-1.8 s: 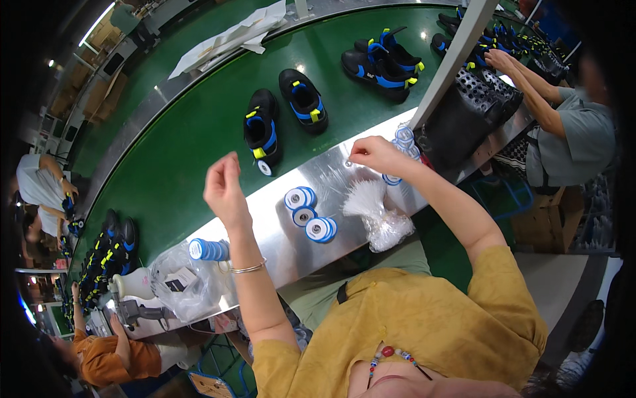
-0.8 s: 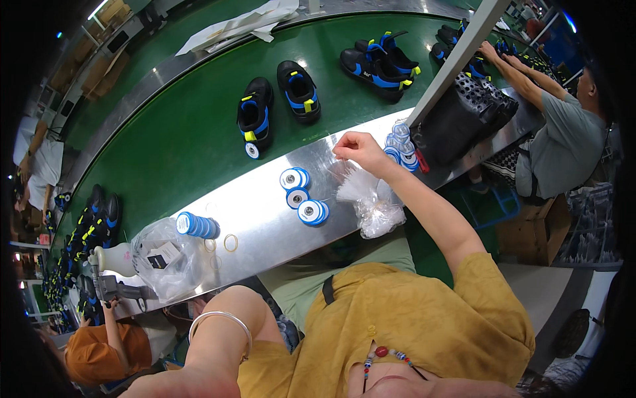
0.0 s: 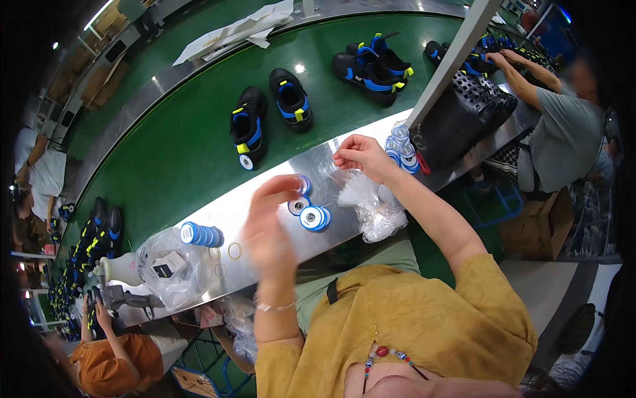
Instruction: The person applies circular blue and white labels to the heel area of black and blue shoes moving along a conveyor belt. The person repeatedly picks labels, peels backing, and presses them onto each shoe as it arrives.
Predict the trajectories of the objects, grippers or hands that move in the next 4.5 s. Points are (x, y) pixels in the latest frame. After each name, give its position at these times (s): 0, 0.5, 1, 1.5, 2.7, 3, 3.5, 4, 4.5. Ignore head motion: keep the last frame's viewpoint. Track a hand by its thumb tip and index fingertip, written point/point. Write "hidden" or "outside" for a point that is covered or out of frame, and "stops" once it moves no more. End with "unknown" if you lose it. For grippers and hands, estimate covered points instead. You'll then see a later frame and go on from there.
black and blue shoe: (366, 77) (366, 77) (366, 77) (366, 77) (366, 77) (366, 77) (366, 77) (352, 75) (331, 86)
round blue and white tag: (298, 205) (298, 205) (305, 200) (292, 195) (306, 178) (305, 171) (323, 164) (346, 131) (363, 106)
thin clear plastic tag fastener: (335, 163) (327, 113) (329, 168) (330, 169) (307, 174) (306, 174) (320, 163) (383, 118) (349, 113)
left hand: (286, 200)/(285, 180) (381, 209)/(378, 189) (300, 201)/(292, 201) (296, 189)/(294, 196) (303, 179)/(300, 177) (309, 179)/(306, 177) (315, 158)/(317, 165) (362, 101)/(361, 85) (320, 119)/(315, 111)
right hand: (341, 150)/(340, 150) (330, 121)/(329, 120) (329, 172)/(331, 174) (331, 172)/(333, 174) (313, 172)/(316, 174) (311, 171)/(311, 167) (326, 165)/(329, 163) (386, 120)/(386, 122) (364, 116)/(364, 114)

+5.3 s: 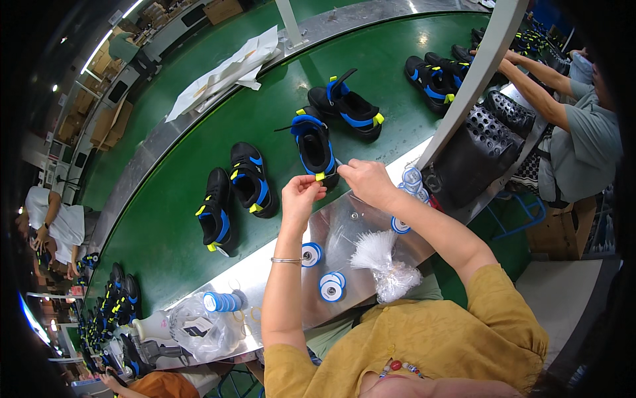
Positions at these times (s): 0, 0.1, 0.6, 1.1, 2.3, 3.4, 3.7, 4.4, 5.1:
black and blue shoe: (315, 149) (315, 149) (315, 149) (315, 149) (315, 149) (290, 168) (290, 164) (285, 183) (282, 181)
round blue and white tag: (339, 163) (338, 163) hidden hidden (289, 205) (284, 216) stops
thin clear plastic tag fastener: (331, 174) (331, 174) (319, 179) (312, 181) (300, 179) hidden hidden hidden hidden
left hand: (318, 181)/(316, 178) (319, 181)/(317, 178) (309, 175)/(312, 180) (299, 177)/(300, 179) (296, 184)/(295, 176) (281, 174)/(265, 164) (289, 171)/(271, 156) (283, 175)/(289, 175) (275, 188)/(267, 179)
right hand: (350, 175)/(349, 175) (349, 175)/(348, 176) (334, 178)/(335, 179) (325, 180)/(323, 177) (302, 177)/(303, 177) (296, 149)/(297, 149) (287, 146)/(287, 141) (281, 155)/(290, 152) (284, 179)/(277, 175)

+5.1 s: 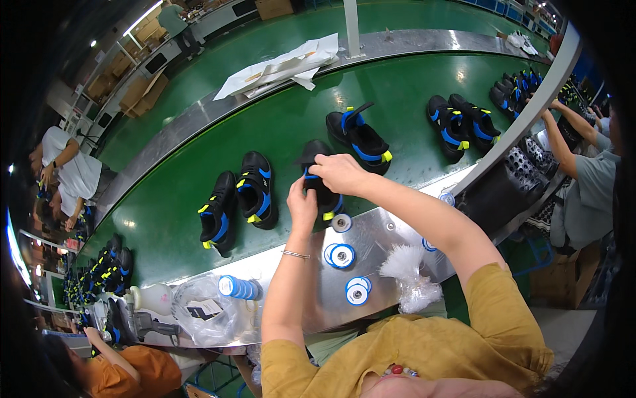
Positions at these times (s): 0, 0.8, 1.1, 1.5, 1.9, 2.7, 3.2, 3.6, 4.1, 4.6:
black and blue shoe: (321, 182) (330, 180) (330, 175) (327, 177) (322, 177) (285, 173) (255, 190) stops
black and blue shoe: (361, 140) (361, 140) (361, 140) (361, 140) (361, 140) (334, 166) (331, 167) (348, 176) (343, 180) (337, 180)
left hand: (310, 188)/(303, 177) (329, 190)/(318, 169) (334, 193)/(323, 170) (331, 197)/(310, 173) (330, 199)/(316, 177) (308, 166)/(297, 162) (316, 162)/(312, 157) (334, 165)/(330, 164) (325, 165)/(322, 169) (316, 170)/(318, 171)
right hand: (323, 181)/(316, 175) (357, 179)/(352, 169) (348, 171)/(344, 163) (345, 187)/(335, 175) (342, 188)/(332, 178) (339, 163)/(347, 152) (343, 157)/(333, 149) (344, 164)/(338, 152) (349, 168)/(336, 169) (329, 178)/(327, 173)

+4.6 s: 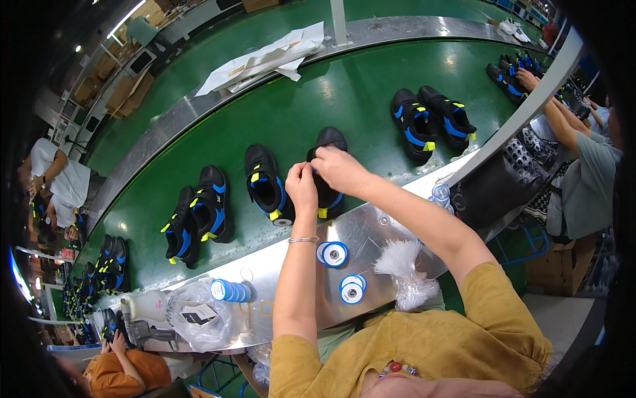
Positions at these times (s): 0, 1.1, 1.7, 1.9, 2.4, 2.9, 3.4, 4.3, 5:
black and blue shoe: (329, 174) (306, 174) (294, 177) (290, 181) (262, 204) stops
thin clear plastic tag fastener: hidden hidden hidden hidden hidden hidden (381, 198) (374, 246) (319, 266)
left hand: (306, 163)/(309, 164) (285, 195)/(286, 183) (273, 195)/(273, 185) (268, 187)/(267, 178) (296, 217)/(288, 210) (398, 284)/(401, 272) (413, 286)/(413, 265) (372, 254)/(373, 251) (311, 253)/(313, 254)
right hand: (320, 172)/(318, 167) (320, 175)/(319, 173) (302, 189)/(306, 188) (311, 188)/(318, 190) (374, 243)/(383, 235) (382, 241)/(382, 238) (383, 196)/(385, 197) (369, 234)/(368, 236) (372, 215)/(369, 218)

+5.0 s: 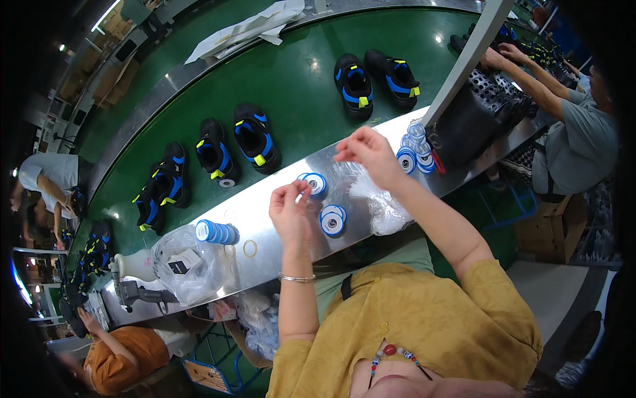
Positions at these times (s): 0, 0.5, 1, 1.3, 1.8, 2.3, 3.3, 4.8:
round blue and white tag: (314, 184) (312, 184) (317, 174) (312, 174) (316, 165) (332, 144) hidden (342, 115)
thin clear plastic tag fastener: (300, 197) (296, 184) (292, 180) (307, 176) (316, 168) (326, 151) (346, 118) (329, 115)
left hand: (292, 185)/(294, 186) (297, 182)/(291, 181) (293, 176)/(292, 177) (306, 174)/(305, 171) (315, 170)/(312, 166) (325, 152)/(325, 155) (331, 119)/(332, 119) (321, 108)/(323, 109)
right hand: (347, 142)/(345, 145) (314, 182)/(322, 171) (318, 170)/(323, 168) (316, 165)/(320, 166) (324, 163)/(327, 162) (334, 153)/(331, 146) (363, 119)/(363, 119) (336, 108)/(337, 110)

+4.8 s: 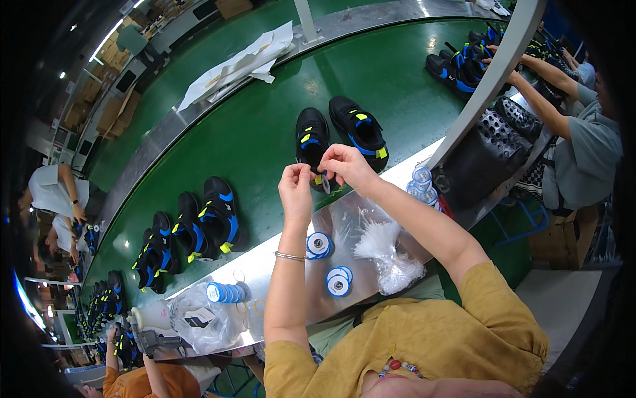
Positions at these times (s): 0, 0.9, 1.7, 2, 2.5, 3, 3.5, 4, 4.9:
round blue and white tag: (326, 183) (313, 191) (283, 228) stops
round blue and white tag: (318, 244) (318, 244) (318, 244) (318, 244) (310, 241) (308, 233) (300, 246) (301, 241) (306, 239)
left hand: (307, 166)/(309, 165) (305, 181)/(299, 165) (285, 218)/(286, 214) (305, 236)/(292, 224) (306, 243)/(295, 231) (303, 244)/(292, 230) (295, 238)/(302, 233) (300, 237)/(307, 231) (299, 239)/(311, 239)
right hand: (323, 166)/(324, 167) (309, 182)/(311, 180) (292, 191)/(288, 190) (321, 207)/(322, 209) (310, 236)/(317, 232) (309, 226)/(314, 224) (311, 227)/(310, 214) (307, 244)/(291, 220) (309, 245)/(297, 230)

